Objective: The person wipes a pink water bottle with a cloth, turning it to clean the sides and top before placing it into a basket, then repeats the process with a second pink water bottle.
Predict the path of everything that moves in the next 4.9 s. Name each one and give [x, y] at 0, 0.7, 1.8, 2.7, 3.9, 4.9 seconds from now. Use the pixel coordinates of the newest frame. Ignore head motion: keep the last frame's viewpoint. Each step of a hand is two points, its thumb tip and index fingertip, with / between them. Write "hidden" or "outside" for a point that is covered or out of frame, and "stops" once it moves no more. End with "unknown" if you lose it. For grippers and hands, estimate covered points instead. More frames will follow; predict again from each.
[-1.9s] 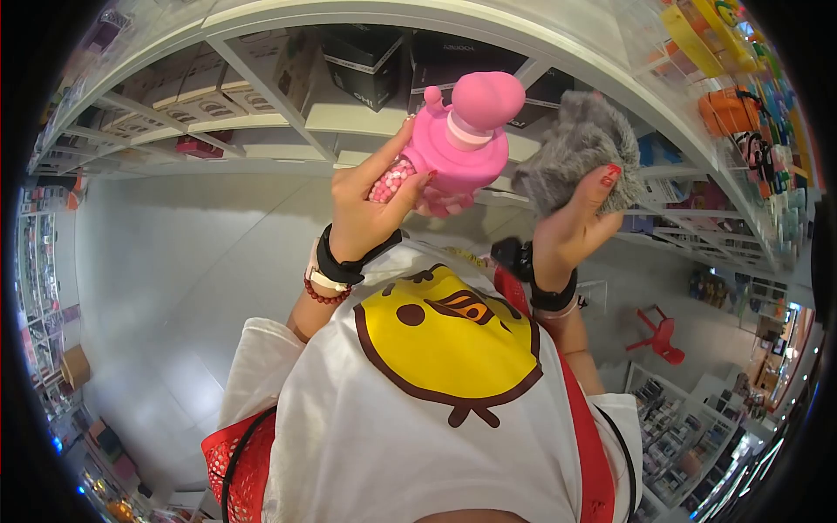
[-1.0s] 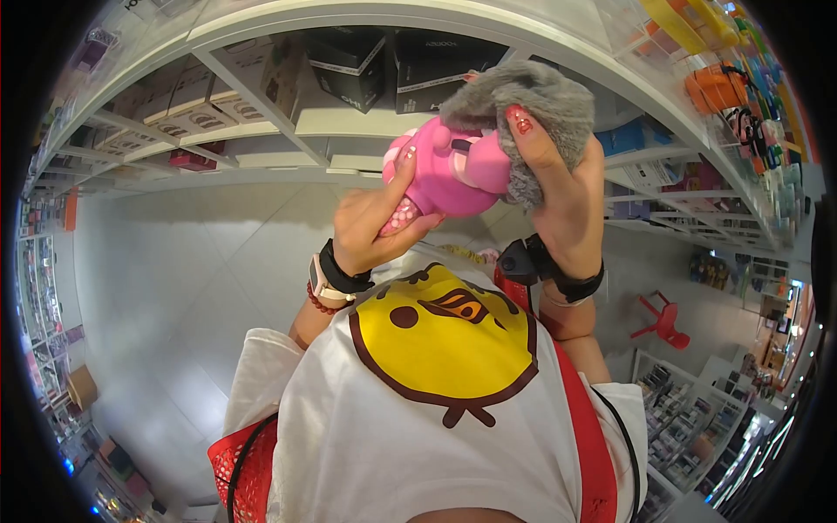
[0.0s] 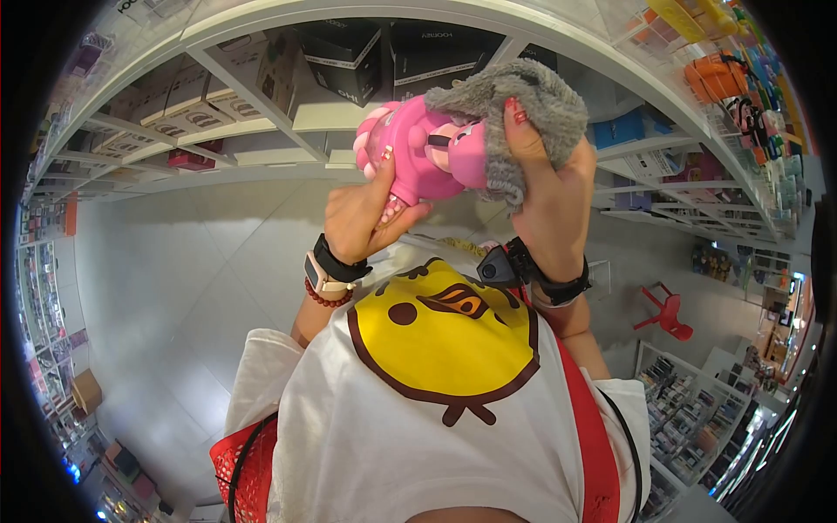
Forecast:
pink water bottle with heart-shaped figure: [416, 150] [398, 139] [395, 129] [448, 177] [448, 175] [441, 177]
gray fluffy cloth: [526, 115] [497, 137] [530, 145] [468, 116] [518, 92] [511, 112]
left hand: [424, 204]/[392, 150] [418, 187]/[400, 146] [398, 189]/[390, 159] [429, 173]/[417, 129] [427, 173]/[417, 143] [418, 169]/[414, 139]
right hand: [507, 116]/[503, 94] [465, 140]/[483, 111] [518, 135]/[505, 114] [478, 130]/[459, 68] [510, 69]/[492, 64] [485, 119]/[479, 72]

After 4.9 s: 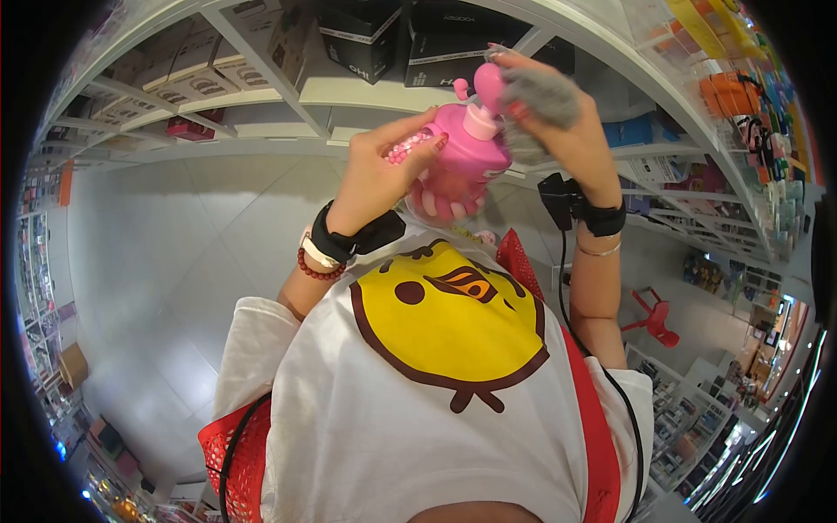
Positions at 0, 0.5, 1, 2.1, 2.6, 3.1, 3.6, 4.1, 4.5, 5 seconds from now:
pink water bottle with heart-shaped figure: [460, 154] [477, 163] [473, 154] [448, 108] [473, 135] [495, 124] [449, 81] [404, 93] [421, 101] [420, 111]
gray fluffy cloth: [541, 97] [564, 87] [575, 84] [541, 115] [533, 166] [550, 160] [531, 152] [621, 135] [504, 128] [460, 233]
left hand: [437, 144]/[435, 114] [430, 133]/[449, 118] [430, 135]/[441, 110] [422, 124]/[407, 80] [390, 83]/[430, 75] [437, 79]/[423, 37] [480, 154]/[463, 91] [401, 149]/[443, 78] [425, 165]/[432, 88] [422, 187]/[433, 105]
right hand: [515, 100]/[513, 53] [561, 62]/[533, 46] [563, 60]/[540, 48] [576, 91]/[546, 78] [541, 162]/[483, 149] [538, 191]/[499, 137] [462, 168]/[522, 81] [606, 124]/[614, 103] [467, 130]/[515, 70] [452, 236]/[432, 196]

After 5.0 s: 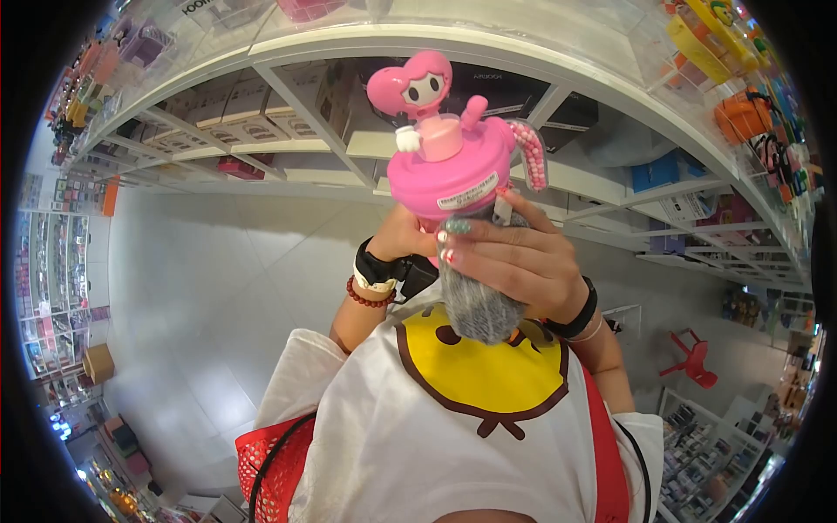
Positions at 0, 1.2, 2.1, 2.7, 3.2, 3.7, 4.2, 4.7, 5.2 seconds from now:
pink water bottle with heart-shaped figure: [452, 178] [459, 222] [484, 250] [522, 252] [616, 328] [656, 382] [659, 356] [637, 335] [628, 329]
gray fluffy cloth: [481, 285] [610, 121] [579, 159] [655, 166] [637, 358] hidden hidden hidden hidden
left hand: [454, 245]/[464, 170] [417, 271]/[499, 232] [434, 302]/[516, 250] [506, 315]/[547, 259] [576, 355]/[611, 336] [647, 388]/[660, 379] [653, 335]/[657, 324] [641, 312]/[642, 306] [641, 314]/[642, 310]
right hand: [475, 288]/[458, 255] [626, 120]/[600, 74] [595, 138]/[568, 91] [665, 163]/[662, 113] [621, 359]/[630, 330] [642, 390]/[648, 381] [650, 363]/[651, 364] [628, 336]/[626, 339] [620, 330]/[618, 332]

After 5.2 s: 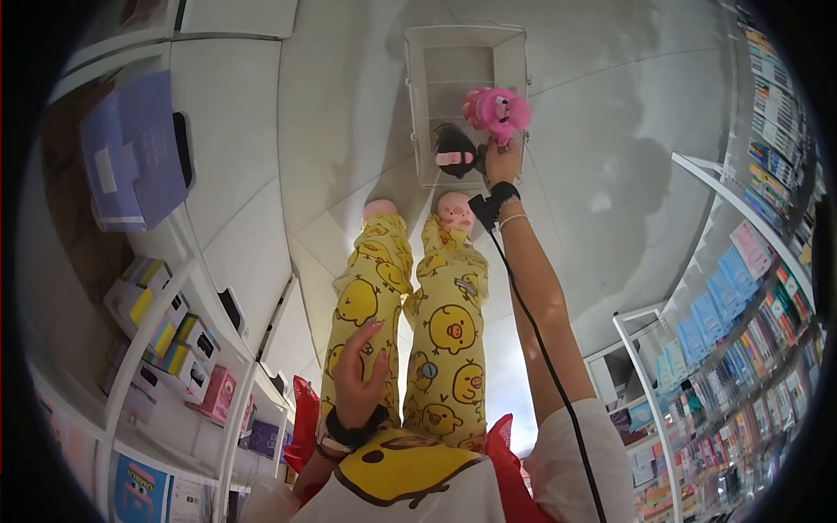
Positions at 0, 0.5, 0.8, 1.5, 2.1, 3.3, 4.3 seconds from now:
left hand: [382, 354]/[375, 329] [384, 348]/[376, 319] [352, 377]/[345, 355] [390, 422]/[390, 410] outside outside outside
right hand: [492, 137]/[498, 138] [493, 134]/[501, 135] [503, 172]/[520, 168] [429, 477]/[437, 460] outside outside outside

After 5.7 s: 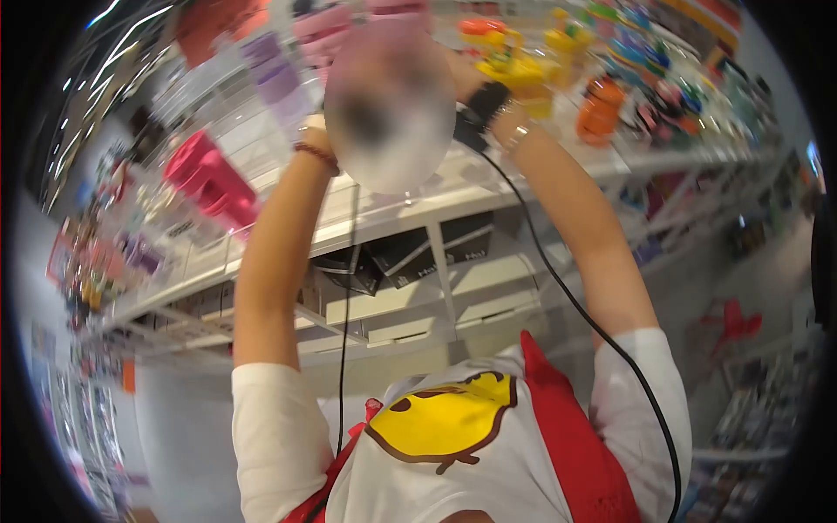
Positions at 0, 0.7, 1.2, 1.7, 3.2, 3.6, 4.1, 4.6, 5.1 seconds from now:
gray fluffy cloth: hidden hidden hidden hidden [370, 363] [360, 359] [384, 369] [391, 337] [398, 304]
light pink water bottle with bunny-eared figure: [396, 33] [397, 8] [500, 98] [411, 267] [329, 285] [334, 302] [316, 315] [337, 335] [255, 328]
left hand: [403, 63]/[408, 55] [380, 46]/[369, 25] [416, 187]/[406, 127] [373, 340]/[334, 255] [336, 330]/[333, 288] [368, 349]/[349, 299] [362, 354]/[345, 305] [359, 381]/[346, 328] [265, 365]/[274, 307]
right hand: [403, 48]/[396, 60] [386, 53]/[445, 23] [456, 162]/[465, 122] [416, 318]/[402, 265] [378, 372]/[360, 383] [378, 376]/[356, 393] [399, 390]/[381, 399] [366, 296]/[364, 300] [390, 264]/[373, 287]

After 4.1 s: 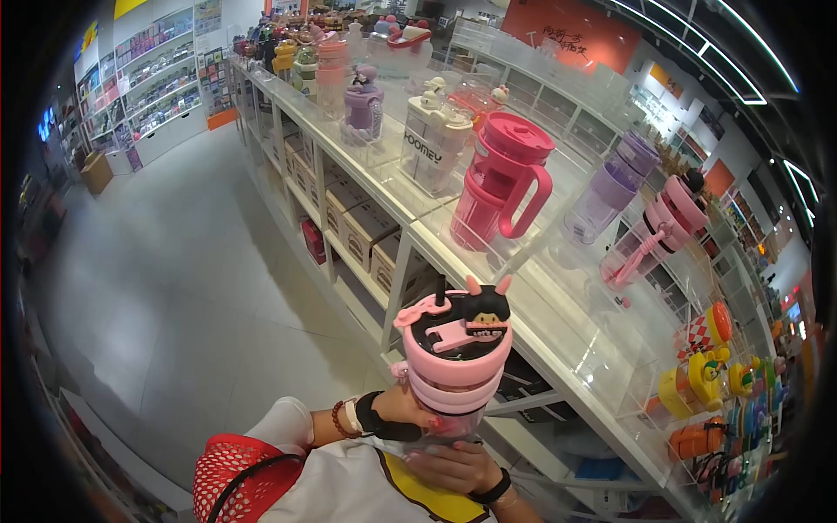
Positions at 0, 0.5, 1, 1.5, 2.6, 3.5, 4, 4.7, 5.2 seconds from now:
gray fluffy cloth: [438, 451] [469, 440] [498, 427] [479, 425] [513, 425] [549, 441] [551, 446] stops
light pink water bottle with bunny-eared figure: [454, 373] [449, 403] [418, 335] [462, 355] [475, 394] [499, 424] [505, 425] [500, 420] [500, 413]
left hand: [450, 438]/[474, 389] [426, 450]/[451, 398] [400, 380]/[439, 332] [455, 406]/[451, 347] [466, 439]/[481, 404] [483, 454]/[503, 424] [493, 454]/[505, 436] [492, 449]/[501, 410] [494, 442]/[503, 401]
right hand: [425, 469]/[413, 466] [492, 401]/[477, 391] [527, 402]/[498, 398] [451, 439]/[466, 414] [512, 432]/[546, 397] [548, 433]/[566, 415] [534, 450]/[553, 435] [536, 445]/[556, 428] [539, 449]/[560, 430]

